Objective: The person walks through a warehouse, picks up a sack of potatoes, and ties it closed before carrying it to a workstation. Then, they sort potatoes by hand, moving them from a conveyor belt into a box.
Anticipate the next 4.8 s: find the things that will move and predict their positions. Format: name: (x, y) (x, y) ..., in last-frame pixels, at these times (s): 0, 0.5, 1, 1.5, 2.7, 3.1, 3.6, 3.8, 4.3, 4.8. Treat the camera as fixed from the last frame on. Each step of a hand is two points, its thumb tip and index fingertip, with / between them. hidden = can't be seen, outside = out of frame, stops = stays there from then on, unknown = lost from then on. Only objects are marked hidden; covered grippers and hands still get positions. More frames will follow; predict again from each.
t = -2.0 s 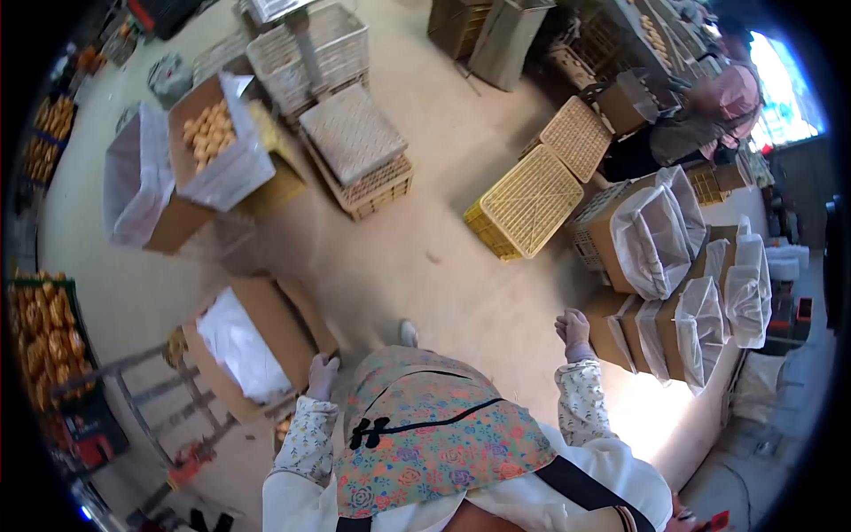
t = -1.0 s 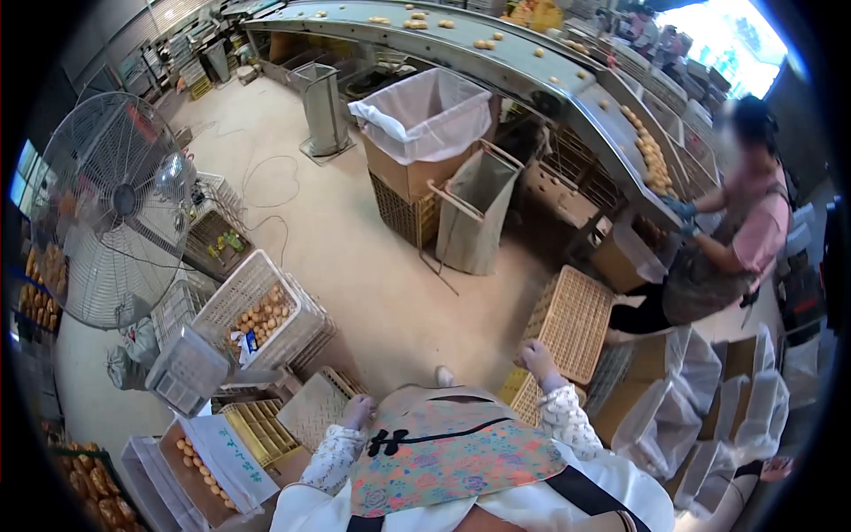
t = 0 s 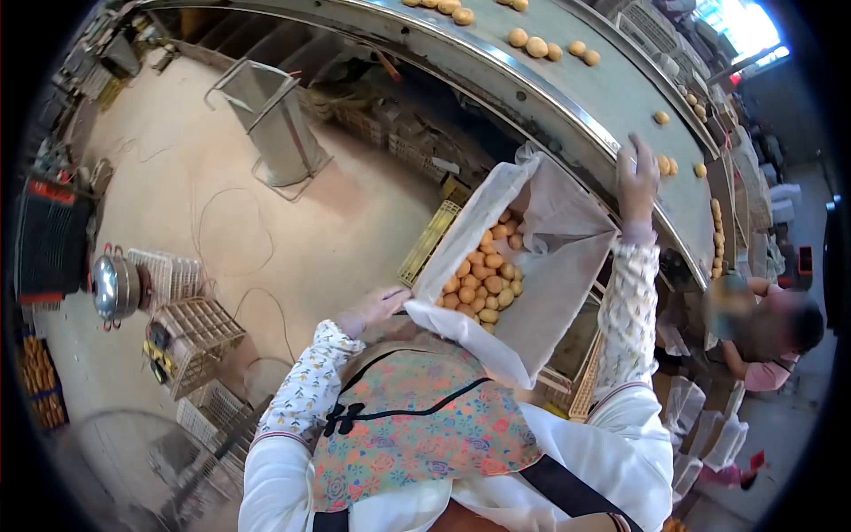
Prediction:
empty green woven sack with red drawstring: hidden hidden hidden hidden (421, 205) (548, 439) (560, 510) outside outside outside
left hand: (402, 295)/(403, 289) (364, 218)/(372, 221) (385, 116)/(390, 114) (418, 92)/(418, 93) (389, 170)/(412, 175) (517, 450)/(550, 442) (559, 499)/(558, 486) (575, 517)/(560, 519) outside/(597, 531) outside
right hand: (621, 152)/(628, 140) (461, 111)/(474, 103) (429, 116)/(443, 114) (439, 131)/(442, 121) (387, 248)/(399, 242) (509, 492)/(523, 468) outside/(545, 527) outside outside outside

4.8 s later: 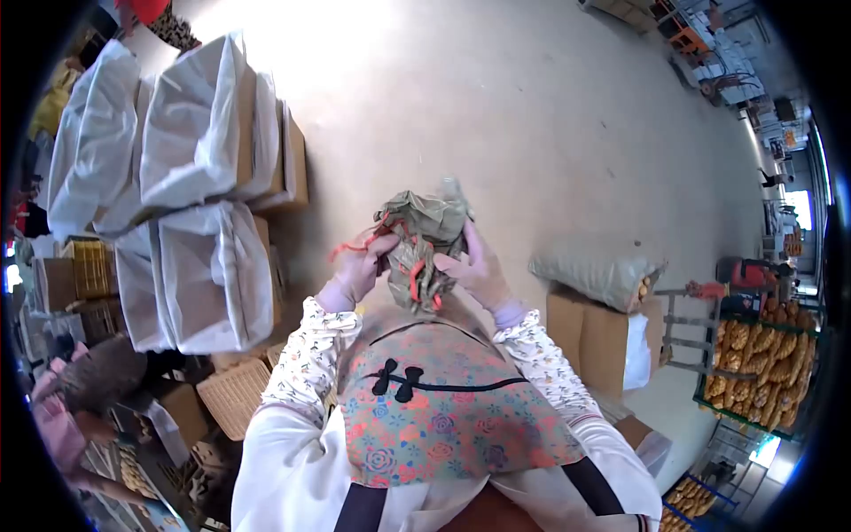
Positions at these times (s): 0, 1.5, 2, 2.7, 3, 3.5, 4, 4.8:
empty green woven sack with red drawstring: (423, 243) outside (112, 70) (66, 150) (61, 195) (60, 266) (79, 320) (94, 356)
left hand: (395, 237)/(407, 232) (180, 10)/(173, 21) (121, 66)/(123, 70) (63, 155)/(62, 161) (53, 207)/(54, 209) (54, 276)/(56, 282) (73, 311)/(74, 312) (97, 375)/(101, 379)
right hand: (445, 253)/(456, 216) outside (112, 48)/(112, 48) (62, 137)/(54, 148) (51, 199)/(51, 208) (46, 270)/(44, 290) (68, 326)/(72, 329) (82, 372)/(84, 379)

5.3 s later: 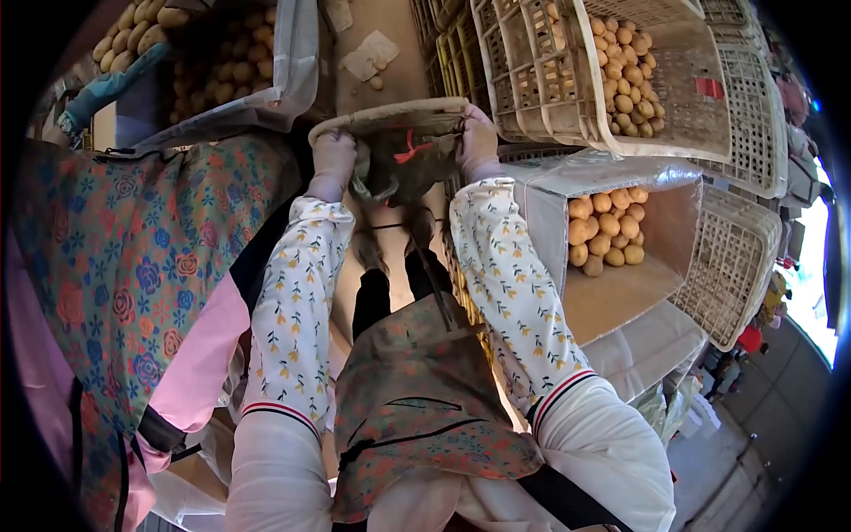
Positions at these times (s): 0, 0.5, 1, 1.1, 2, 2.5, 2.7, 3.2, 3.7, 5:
empty green woven sack with red drawstring: (406, 157) (410, 192) (437, 230) (432, 236) (409, 236) hidden hidden hidden hidden hidden
left hand: (347, 131)/(345, 125) (354, 259)/(342, 244) (392, 306)/(383, 295) (392, 309)/(381, 298) (359, 434)/(354, 427) (441, 472)/(441, 467) (450, 493)/(449, 490) (364, 517)/(361, 514) (352, 507)/(354, 506) (97, 427)/(98, 423)
right hand: (460, 116)/(452, 99) (458, 238)/(459, 226) (490, 281)/(485, 287) (489, 280)/(482, 285) (480, 262)/(462, 255) (386, 459)/(388, 453) outside outside/(323, 531) (244, 526)/(238, 521) (112, 429)/(114, 424)

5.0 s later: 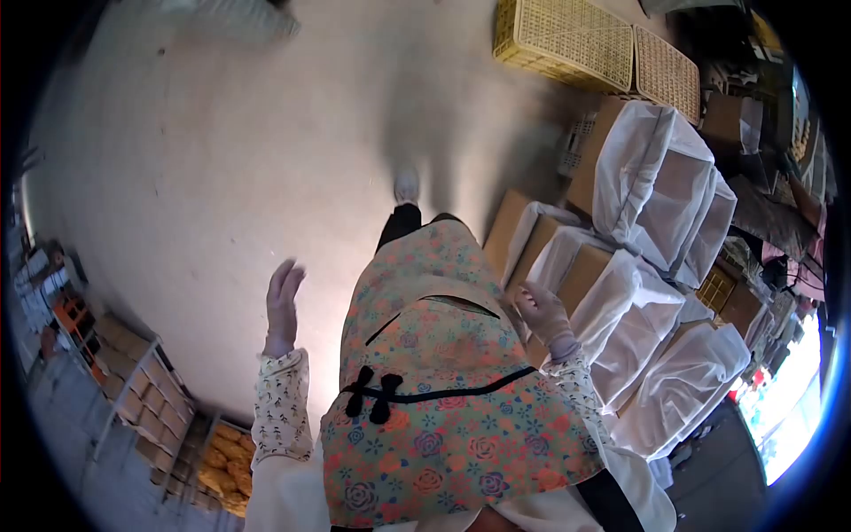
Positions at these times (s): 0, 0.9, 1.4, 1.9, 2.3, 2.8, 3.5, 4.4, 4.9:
left hand: (293, 280)/(295, 268) outside outside unknown
right hand: (521, 298)/(526, 286) outside outside unknown

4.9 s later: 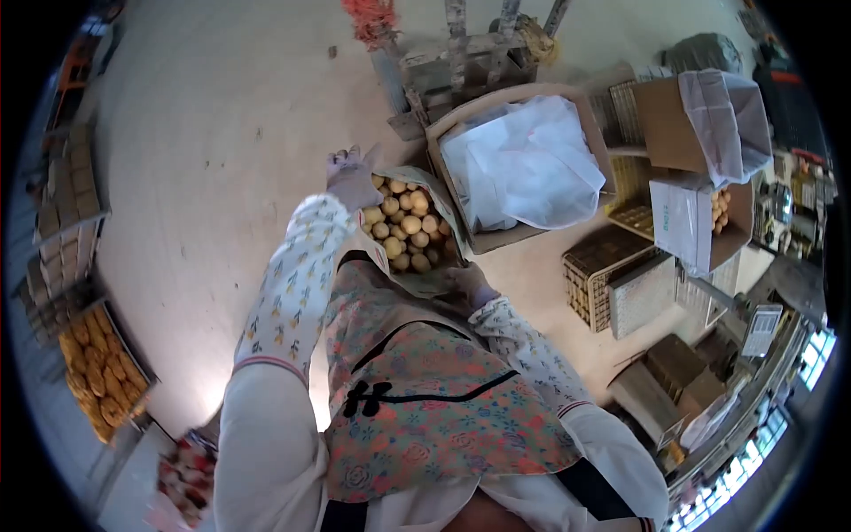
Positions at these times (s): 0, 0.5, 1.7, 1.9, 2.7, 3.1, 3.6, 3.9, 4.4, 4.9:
green woven sack of potatoes: (406, 229) (396, 231) (240, 65) (257, 8) outside outside outside outside (719, 43) (720, 69)
left hand: (373, 196)/(371, 147) (335, 193)/(340, 192) (158, 82)/(168, 75) (172, 15)/(176, 18) unknown
right hand: (446, 271)/(448, 273) (420, 284)/(422, 290) (220, 109)/(231, 108) (243, 46)/(256, 47) outside outside outside outside (711, 43)/(707, 44) (722, 83)/(719, 85)

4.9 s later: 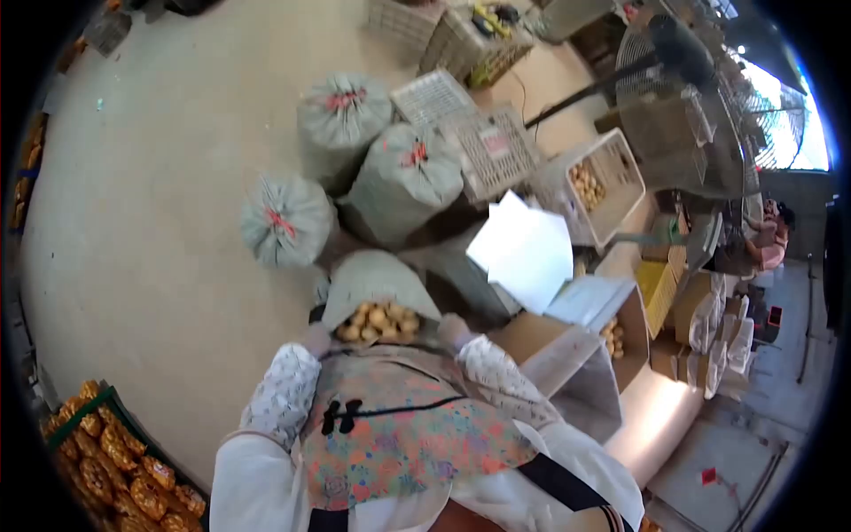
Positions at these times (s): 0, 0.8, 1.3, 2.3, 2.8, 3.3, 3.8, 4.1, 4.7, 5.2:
green woven sack of potatoes: (379, 301) (375, 295) (378, 277) (361, 275) (369, 283) (359, 269) (367, 263) (373, 267) (367, 272) (369, 279)
left hand: (331, 336)/(328, 333) (330, 327)/(326, 334) (391, 364)/(390, 350) (371, 322)/(371, 305) (347, 328)/(337, 331) (369, 343)/(363, 344) (353, 311)/(350, 311) (381, 303)/(384, 299) (376, 314)/(378, 305) (372, 308)/(371, 306)
right hand: (440, 333)/(443, 334) (436, 330)/(428, 339) (397, 316)/(396, 329) (375, 333)/(379, 337) (404, 289)/(415, 290) (383, 280)/(384, 295) (377, 296)/(396, 301) (390, 282)/(391, 297) (371, 283)/(366, 268) (376, 297)/(378, 297)

